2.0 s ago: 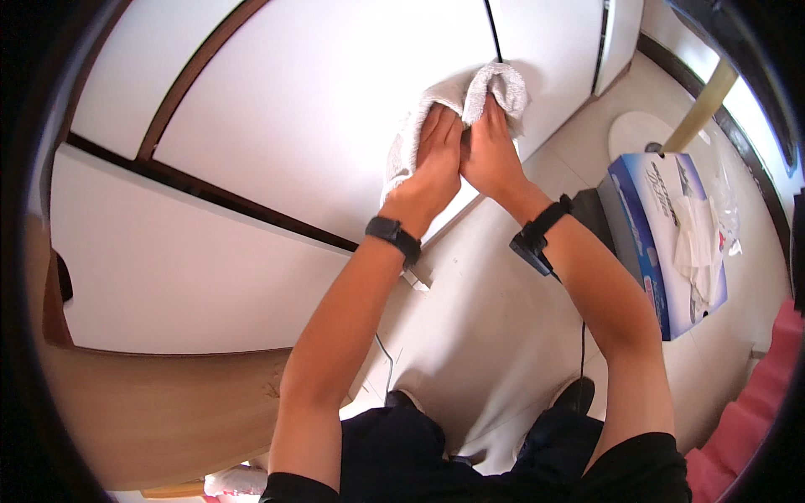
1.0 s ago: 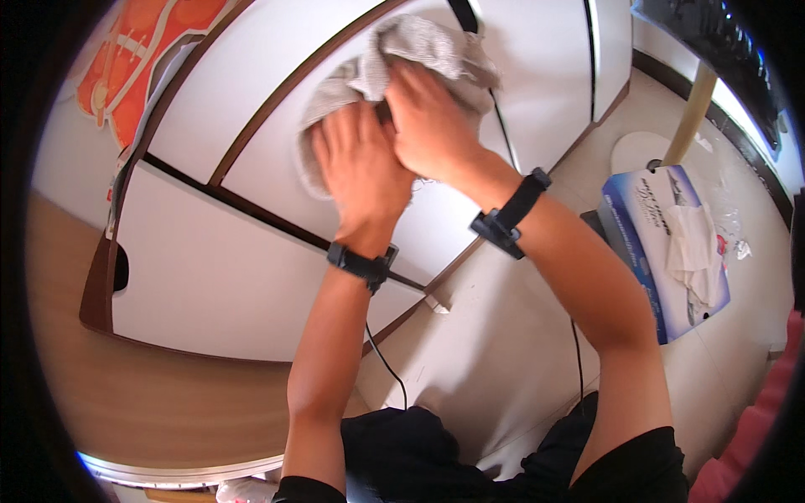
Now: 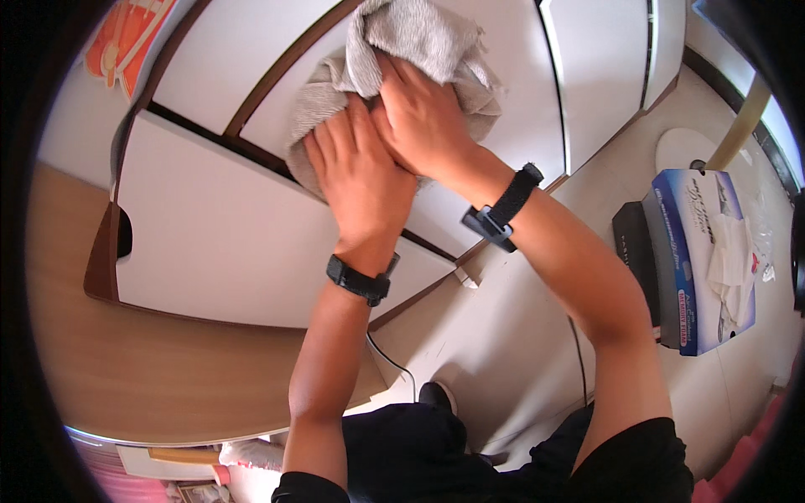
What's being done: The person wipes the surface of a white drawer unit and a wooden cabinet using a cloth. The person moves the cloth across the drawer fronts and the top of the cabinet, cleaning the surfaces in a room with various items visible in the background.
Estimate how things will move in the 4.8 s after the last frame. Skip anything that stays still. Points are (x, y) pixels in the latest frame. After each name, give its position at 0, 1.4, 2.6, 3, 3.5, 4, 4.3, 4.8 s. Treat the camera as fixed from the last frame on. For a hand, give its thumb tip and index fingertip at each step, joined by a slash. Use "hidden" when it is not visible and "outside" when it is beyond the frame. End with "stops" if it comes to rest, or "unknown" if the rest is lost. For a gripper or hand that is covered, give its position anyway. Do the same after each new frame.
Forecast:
light gray cloth: (384, 63) (491, 73) (381, 120) (351, 132) (329, 133) (474, 138) (495, 40) (428, 167)
left hand: (394, 133)/(364, 93) (495, 130)/(484, 100) (393, 145)/(381, 124) (432, 103)/(416, 71) (415, 110)/(394, 77) (468, 186)/(470, 151) (490, 96)/(481, 59) (449, 201)/(423, 187)
right hand: (376, 106)/(376, 61) (489, 100)/(482, 66) (386, 113)/(377, 64) (418, 75)/(409, 40) (410, 91)/(389, 60) (491, 162)/(484, 132) (486, 76)/(491, 20) (440, 190)/(423, 174)

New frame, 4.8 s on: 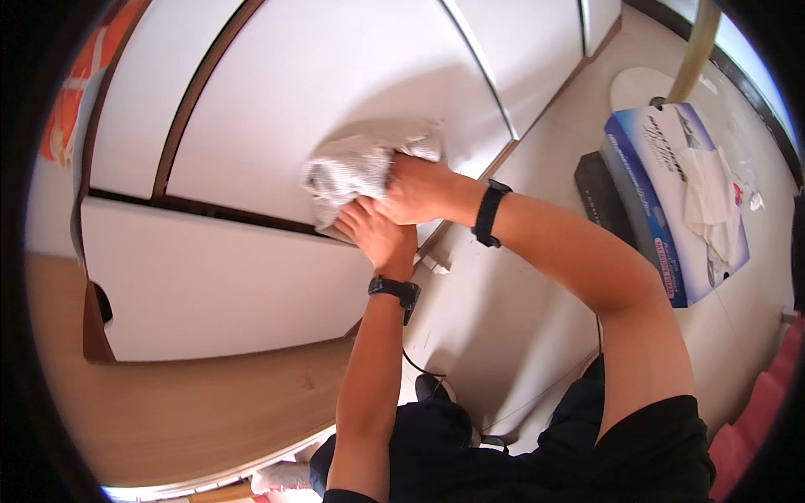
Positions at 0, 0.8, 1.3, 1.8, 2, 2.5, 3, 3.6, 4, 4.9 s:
light gray cloth: (360, 169) (415, 137) (413, 190) (434, 108) (435, 119) (412, 213) (433, 176) (483, 125) (468, 175) (493, 142)
left hand: (390, 197)/(361, 189) (414, 186)/(411, 151) (426, 242)/(419, 219) (449, 163)/(441, 144) (445, 167)/(436, 149) (380, 201)/(368, 178) (428, 221)/(431, 202) (470, 174)/(476, 154) (451, 213)/(457, 187) (481, 167)/(489, 148)
right hand: (373, 190)/(354, 177) (429, 152)/(427, 106) (437, 212)/(427, 206) (461, 134)/(437, 97) (441, 151)/(419, 105) (372, 166)/(331, 134) (459, 195)/(454, 188) (477, 153)/(486, 112) (472, 178)/(483, 154) (490, 158)/(498, 144)

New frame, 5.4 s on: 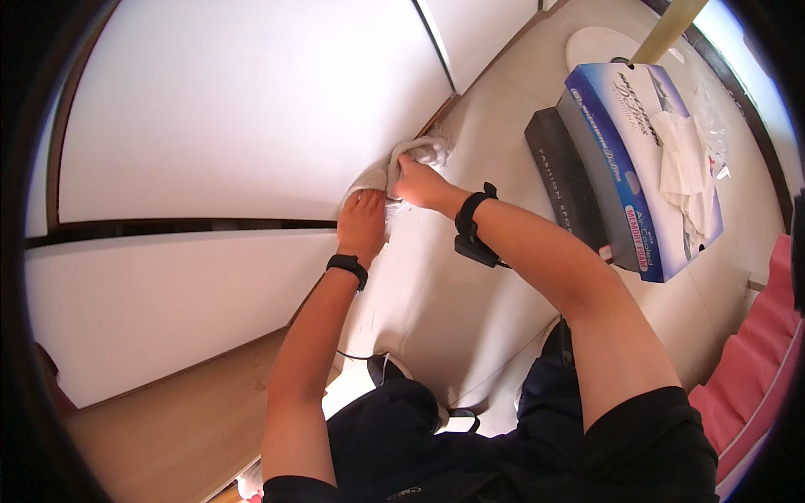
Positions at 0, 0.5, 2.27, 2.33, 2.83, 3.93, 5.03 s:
light gray cloth: (392, 169) (368, 124) (248, 174) (275, 177) (247, 143) (53, 250) (130, 296)
left hand: (375, 216)/(381, 195) (374, 171)/(374, 145) (279, 202)/(258, 176) (306, 214)/(287, 191) (297, 190)/(264, 158) unknown
right hand: (395, 186)/(401, 166) (371, 160)/(376, 124) (257, 167)/(258, 176) (289, 177)/(289, 188) (255, 143)/(266, 125) (82, 266)/(57, 259) (183, 336)/(164, 327)

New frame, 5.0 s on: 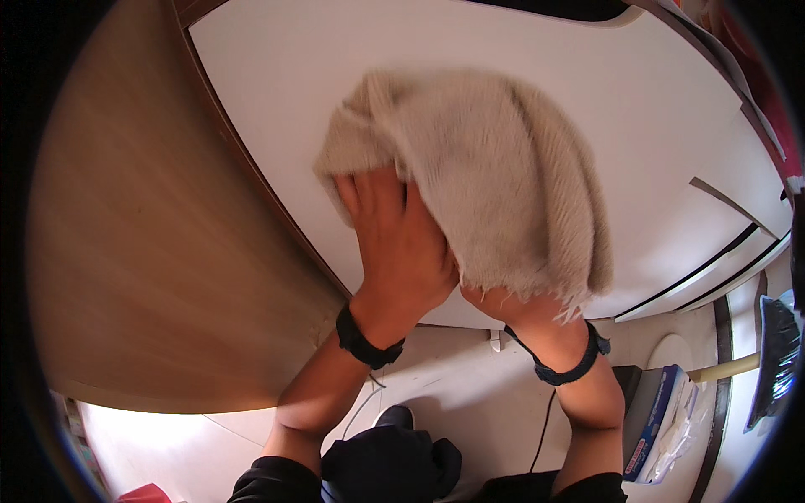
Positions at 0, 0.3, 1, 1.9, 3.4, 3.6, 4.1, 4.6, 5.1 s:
light gray cloth: (475, 176) (319, 175) (515, 284) (533, 274) (424, 309) (411, 320) (573, 313) (672, 261) (732, 248)
left hand: (461, 217)/(420, 141) (339, 231)/(289, 190) (487, 291)/(490, 252) (517, 287)/(520, 248) (394, 313)/(393, 291) (394, 330)/(393, 310) (530, 327)/(552, 312) (630, 267)/(661, 248) (724, 250)/(745, 238)
right hand: (453, 271)/(442, 234) (355, 286)/(344, 254) (501, 317)/(511, 281) (521, 311)/(530, 285) (437, 334)/(428, 316) (425, 332)/(417, 321) (570, 334)/(571, 323) (668, 271)/(675, 263) (713, 253)/(728, 245)

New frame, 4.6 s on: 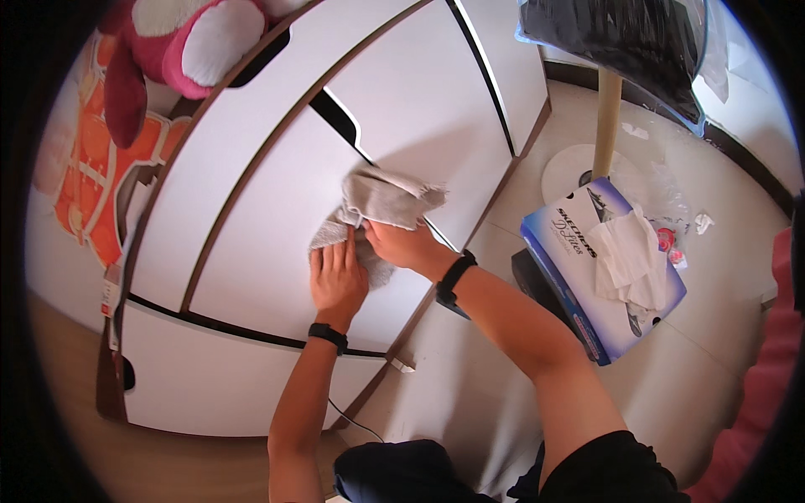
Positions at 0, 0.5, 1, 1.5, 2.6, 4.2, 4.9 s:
light gray cloth: (370, 209) (387, 112) (400, 102) (426, 209) (309, 76) (273, 328) (228, 437)
left hand: (355, 261)/(346, 224) (374, 136)/(371, 93) (376, 132)/(376, 106) (419, 249)/(425, 217) (328, 123)/(315, 82) (279, 396)/(283, 384) (230, 501)/(223, 482)
right hand: (369, 225)/(367, 211) (381, 147)/(385, 115) (392, 140)/(389, 108) (418, 186)/(434, 196) (298, 90)/(307, 62) (240, 343)/(257, 341) (218, 474)/(205, 448)

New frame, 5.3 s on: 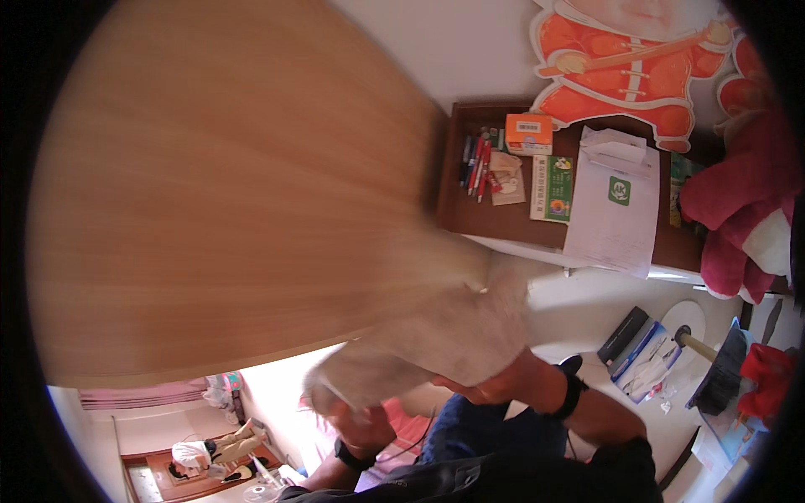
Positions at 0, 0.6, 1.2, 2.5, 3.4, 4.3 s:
light gray cloth: (423, 347) (244, 296) hidden (196, 92) (349, 136) (166, 6)
left hand: (372, 392)/(347, 369) (266, 367)/(216, 372) unknown
right hand: (429, 380)/(413, 341) (230, 337)/(200, 311) unknown

